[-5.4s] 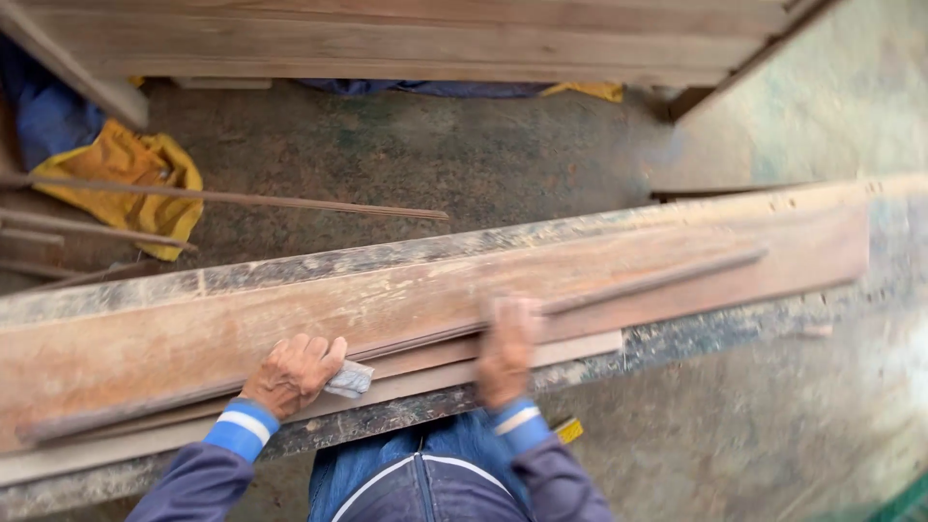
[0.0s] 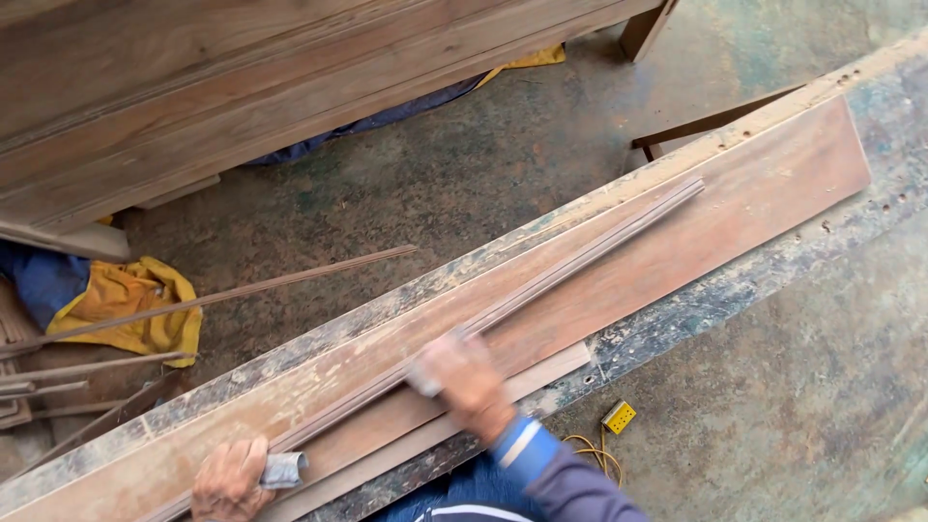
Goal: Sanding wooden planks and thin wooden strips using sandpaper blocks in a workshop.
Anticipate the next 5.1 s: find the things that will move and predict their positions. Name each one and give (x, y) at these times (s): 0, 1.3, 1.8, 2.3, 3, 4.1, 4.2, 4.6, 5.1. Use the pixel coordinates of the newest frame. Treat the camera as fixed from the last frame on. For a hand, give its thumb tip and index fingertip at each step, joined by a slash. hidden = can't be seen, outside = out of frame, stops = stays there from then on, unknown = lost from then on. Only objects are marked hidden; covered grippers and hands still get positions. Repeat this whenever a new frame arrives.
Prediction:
long thin grooved wooden strip: (389, 381) hidden hidden (389, 372) (421, 402) (401, 494) (429, 464) (393, 416) (421, 381)
folded light gray sandpaper block: (284, 468) hidden hidden (283, 457) (343, 486) outside outside (337, 482) (341, 474)
flat gray-brown sandpaper piece: (429, 371) (566, 276) (604, 241) (588, 266) (354, 455) (460, 480) (473, 464) (549, 307) (436, 380)
right hand: (452, 369)/(432, 351) (580, 281)/(569, 256) (600, 246)/(598, 226) (571, 277)/(564, 270) (378, 456)/(369, 408) (441, 482)/(461, 459) (453, 469)/(470, 448) (536, 326)/(531, 313) (453, 386)/(433, 364)

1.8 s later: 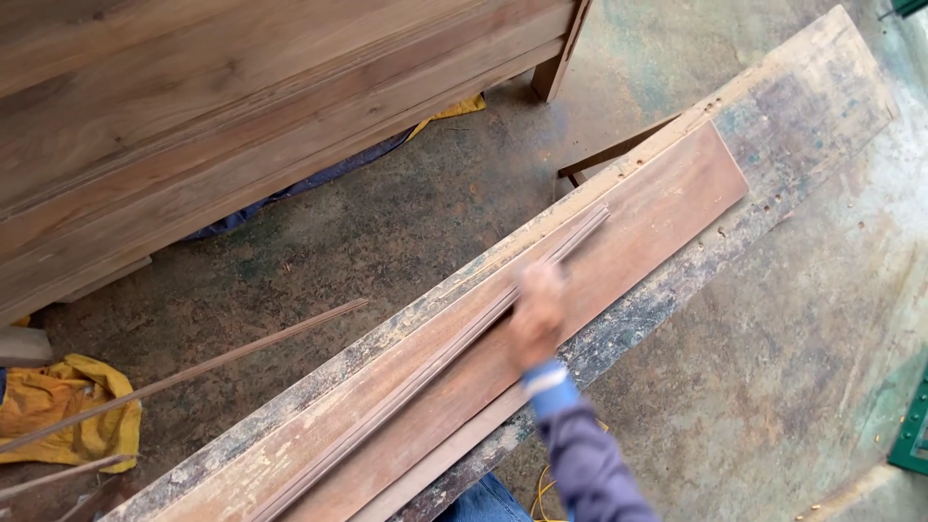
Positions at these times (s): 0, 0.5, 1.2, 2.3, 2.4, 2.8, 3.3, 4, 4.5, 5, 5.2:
long thin grooved wooden strip: hidden (350, 436) (370, 472) outside outside (352, 487) (381, 442) (384, 449) (399, 434) (393, 434) (374, 449)
flat gray-brown sandpaper piece: (534, 278) (525, 303) outside outside outside (490, 350) (392, 441) (539, 289) (563, 283) (584, 268) (460, 357)
right hand: (531, 284)/(527, 265) (510, 315)/(503, 310) outside/(316, 489) outside/(427, 519) outside/(435, 505) (481, 370)/(475, 358) (411, 444)/(387, 425) (516, 315)/(510, 305) (545, 307)/(540, 285) (557, 288)/(547, 281) (460, 376)/(451, 349)

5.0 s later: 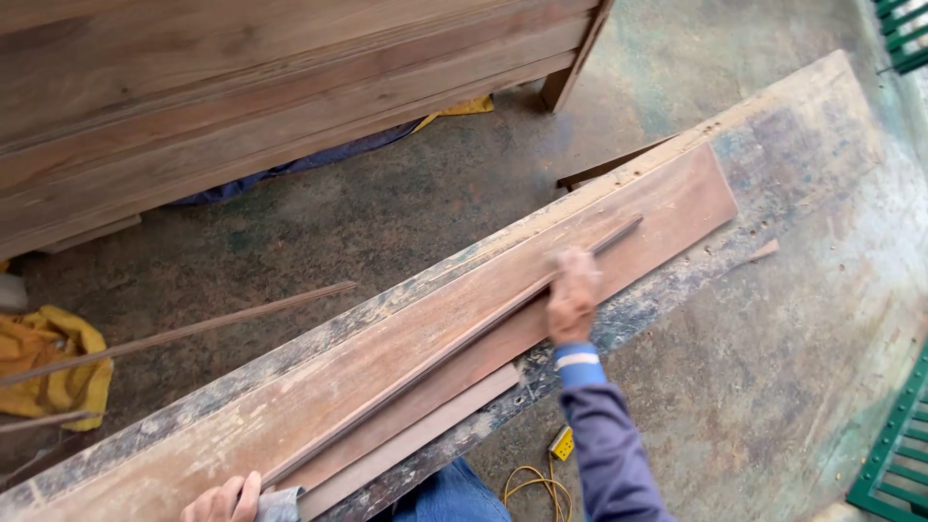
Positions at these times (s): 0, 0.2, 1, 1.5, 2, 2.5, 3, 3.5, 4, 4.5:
long thin grooved wooden strip: (370, 410) (351, 419) (329, 431) (357, 411) (385, 380) (388, 379) (394, 376) (400, 370) (397, 372) (389, 379)
folded light gray sandpaper block: (278, 506) (283, 502) (291, 493) (289, 492) (406, 411) (403, 412) stops
flat gray-brown sandpaper piece: (568, 262) (443, 335) (348, 424) (439, 344) (447, 332) (478, 317) (494, 305) (508, 292) (490, 302) (559, 269)
left hand: (260, 490)/(256, 472) (285, 504)/(261, 466) (267, 492)/(269, 464) (261, 496)/(267, 464) (381, 396)/(394, 364) (378, 396)/(394, 358) (374, 399)/(392, 359) (380, 396)/(392, 355) (376, 398)/(388, 356) (370, 400)/(375, 365)
right hand: (541, 279)/(533, 272) (442, 354)/(435, 327) (365, 433)/(341, 411) (422, 361)/(414, 342) (435, 351)/(436, 326) (495, 324)/(483, 304) (506, 310)/(494, 297) (526, 287)/(512, 284) (510, 297)/(492, 288) (551, 277)/(553, 262)

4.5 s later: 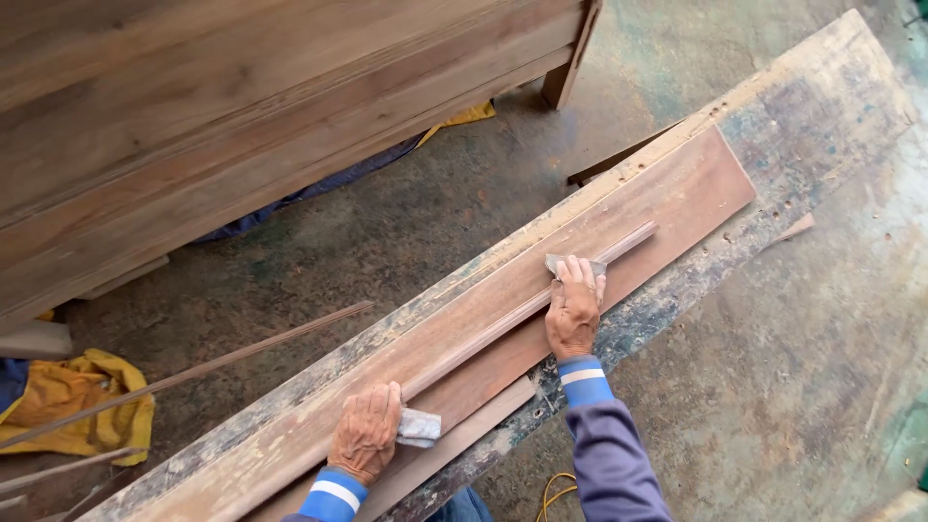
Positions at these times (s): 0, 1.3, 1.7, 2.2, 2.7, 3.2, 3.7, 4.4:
long thin grooved wooden strip: (406, 393) (394, 406) stops
folded light gray sandpaper block: (418, 428) (391, 438) (383, 446) (388, 442) (391, 437) stops
flat gray-brown sandpaper piece: (571, 267) (516, 332) (540, 304) (523, 312) (525, 310) (542, 305) (531, 309) (462, 354)
left hand: (389, 416)/(391, 380) (375, 433)/(372, 400) (375, 438)/(366, 408) (380, 448)/(373, 406) (377, 452)/(377, 402) (378, 455)/(378, 404) (381, 456)/(380, 403) (376, 448)/(378, 405)
right hand: (564, 275)/(565, 260) (517, 334)/(512, 314) (553, 307)/(546, 299) (525, 315)/(511, 309) (521, 325)/(511, 306) (541, 314)/(532, 296) (532, 316)/(527, 301) (480, 350)/(472, 334)

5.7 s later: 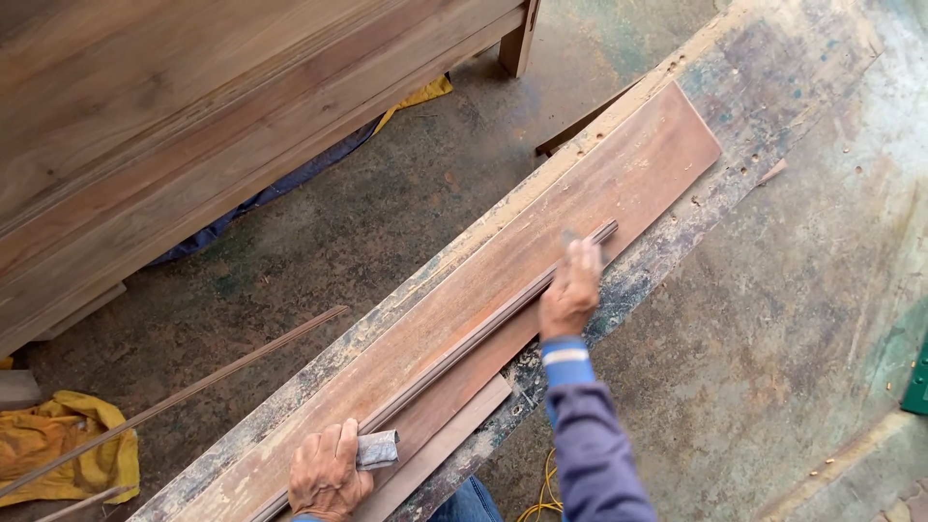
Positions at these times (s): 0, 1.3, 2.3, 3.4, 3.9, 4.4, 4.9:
flat gray-brown sandpaper piece: (577, 242) (583, 246) (517, 287) (572, 251) (567, 244) (574, 242) (594, 236)
right hand: (554, 263)/(556, 247) (565, 264)/(570, 249) (513, 297)/(498, 288) (550, 268)/(539, 263) (556, 260)/(547, 251) (546, 260)/(538, 255) (580, 251)/(579, 238)

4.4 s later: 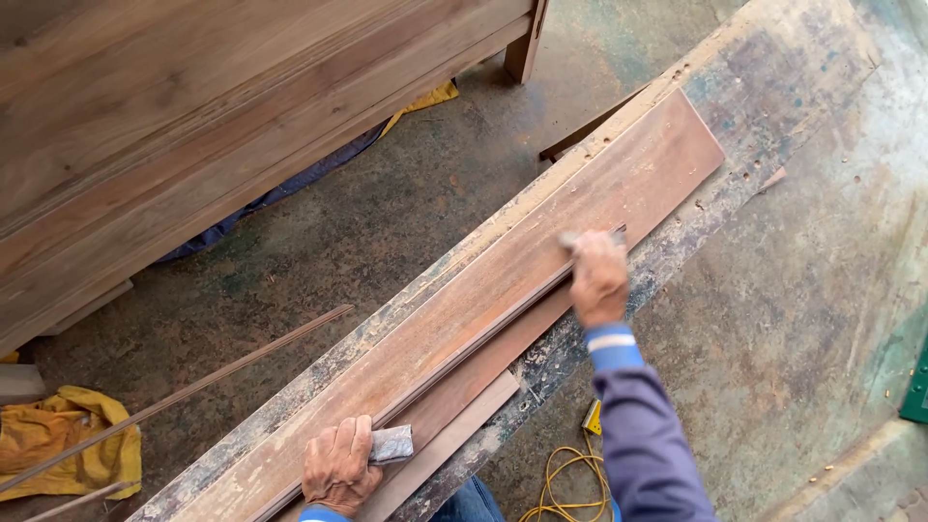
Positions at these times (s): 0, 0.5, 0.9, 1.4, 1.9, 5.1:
long thin grooved wooden strip: (380, 421) (382, 416) (370, 432) (329, 477) (328, 474) hidden
folded light gray sandpaper block: (389, 444) (390, 445) (393, 443) outside outside hidden
flat gray-brown sandpaper piece: (583, 241) (603, 235) (475, 338) (487, 345) (412, 415) (599, 249)
left hand: (366, 454)/(365, 418) (367, 460)/(366, 417) (369, 458)/(371, 414) outside/(258, 512) outside/(267, 518) unknown
right hand: (555, 259)/(547, 253) (589, 249)/(587, 237) (471, 353)/(472, 334) (480, 361)/(479, 341) (402, 417)/(402, 407) (584, 262)/(582, 249)

